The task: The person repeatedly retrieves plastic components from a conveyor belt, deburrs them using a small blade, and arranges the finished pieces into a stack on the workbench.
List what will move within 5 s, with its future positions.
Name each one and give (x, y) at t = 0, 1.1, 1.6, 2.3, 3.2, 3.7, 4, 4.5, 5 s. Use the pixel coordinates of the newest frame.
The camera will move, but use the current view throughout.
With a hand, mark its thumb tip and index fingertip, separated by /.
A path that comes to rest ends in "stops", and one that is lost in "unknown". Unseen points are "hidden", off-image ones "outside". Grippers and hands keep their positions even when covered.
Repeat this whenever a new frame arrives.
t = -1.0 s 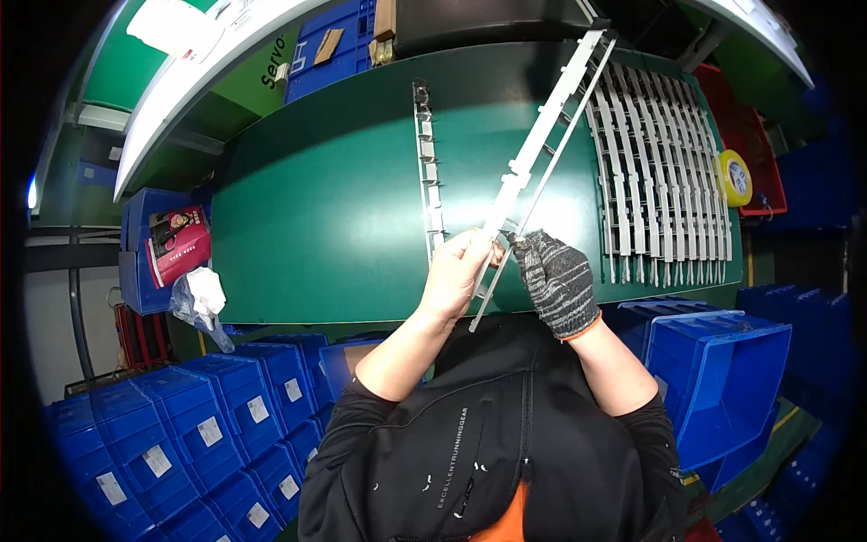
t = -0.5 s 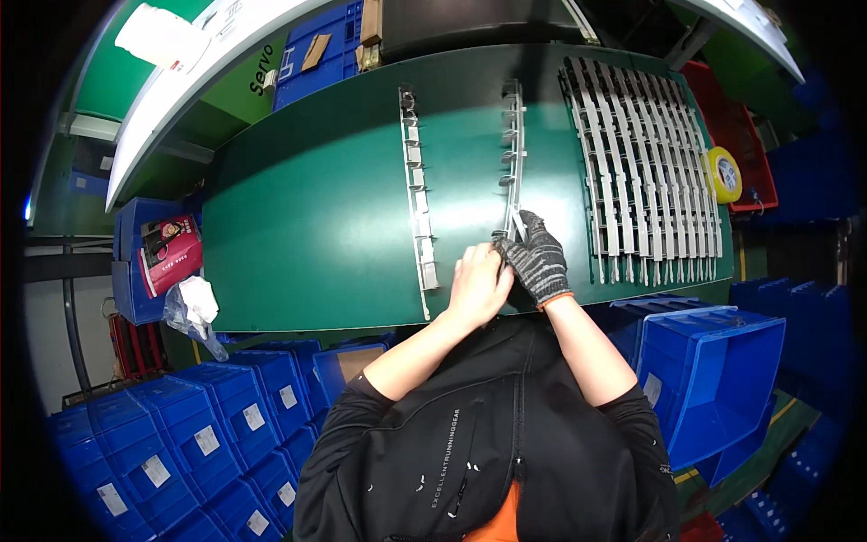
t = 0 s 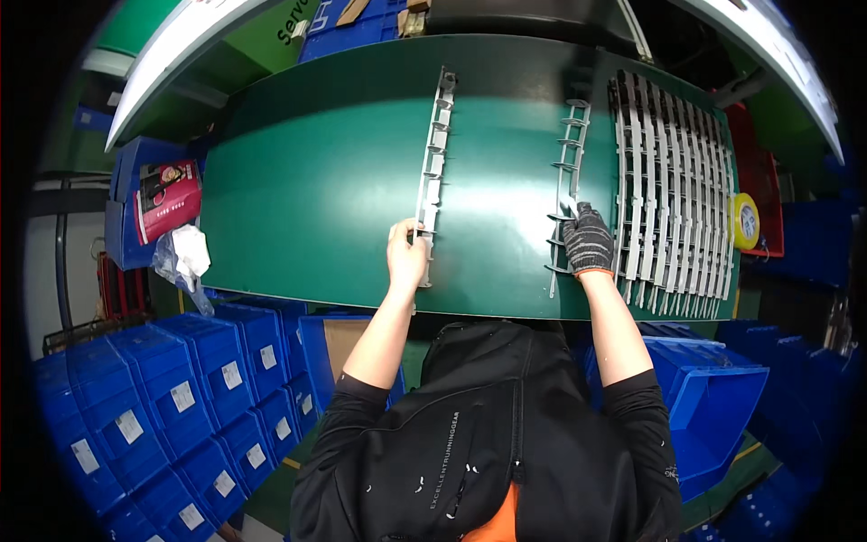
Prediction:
long gray plastic component: (569, 183) (541, 192) (553, 232) (555, 230) (549, 181) (570, 148) (599, 172) (593, 171) hidden
long gray plastic component: (433, 179) (470, 191) (544, 235) (542, 238) (551, 179) (584, 140) (611, 167) (615, 168) hidden
small metal utility knife: (573, 209) (557, 223) (580, 253) (579, 257) (557, 235) hidden hidden hidden (496, 260)
left hand: (418, 241)/(419, 229) (468, 232)/(468, 206) (510, 244)/(516, 226) (508, 249)/(516, 229) (527, 240)/(523, 244) (572, 177)/(548, 154) (603, 175)/(589, 155) (597, 168)/(580, 152) (625, 183)/(577, 151)
right hand: (570, 219)/(582, 206) (548, 240)/(554, 231) (554, 267)/(550, 255) (556, 272)/(552, 261) (544, 250)/(560, 229) (540, 259)/(559, 236) (495, 278)/(496, 261) (648, 249)/(647, 236) (658, 199)/(676, 185)

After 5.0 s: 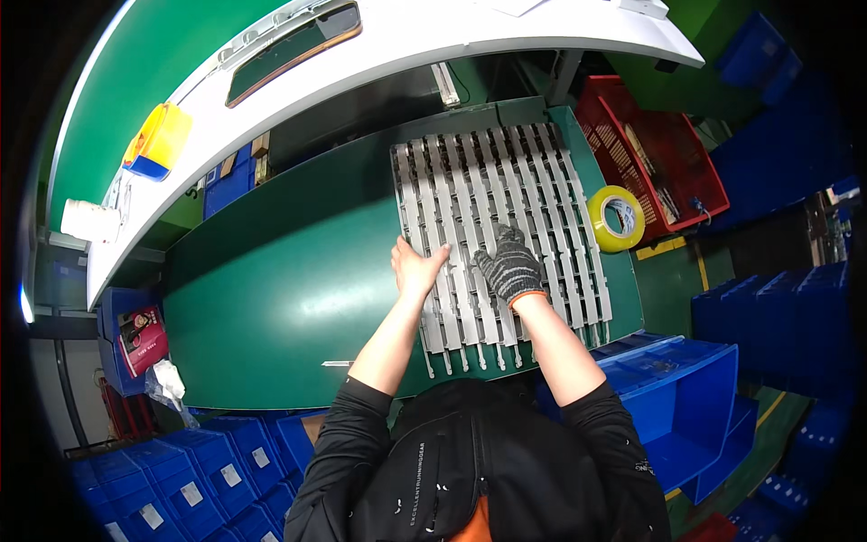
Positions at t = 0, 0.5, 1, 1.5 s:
batch of nested gray plastic components: (458, 244) (412, 264) (391, 257) (497, 276)
left hand: (448, 249)/(399, 238) (394, 287)/(354, 274) (385, 284)/(351, 268) (474, 307)/(440, 261)
right hand: (480, 253)/(505, 225) (448, 277)/(474, 238) (428, 274)/(462, 232) (540, 310)/(587, 281)

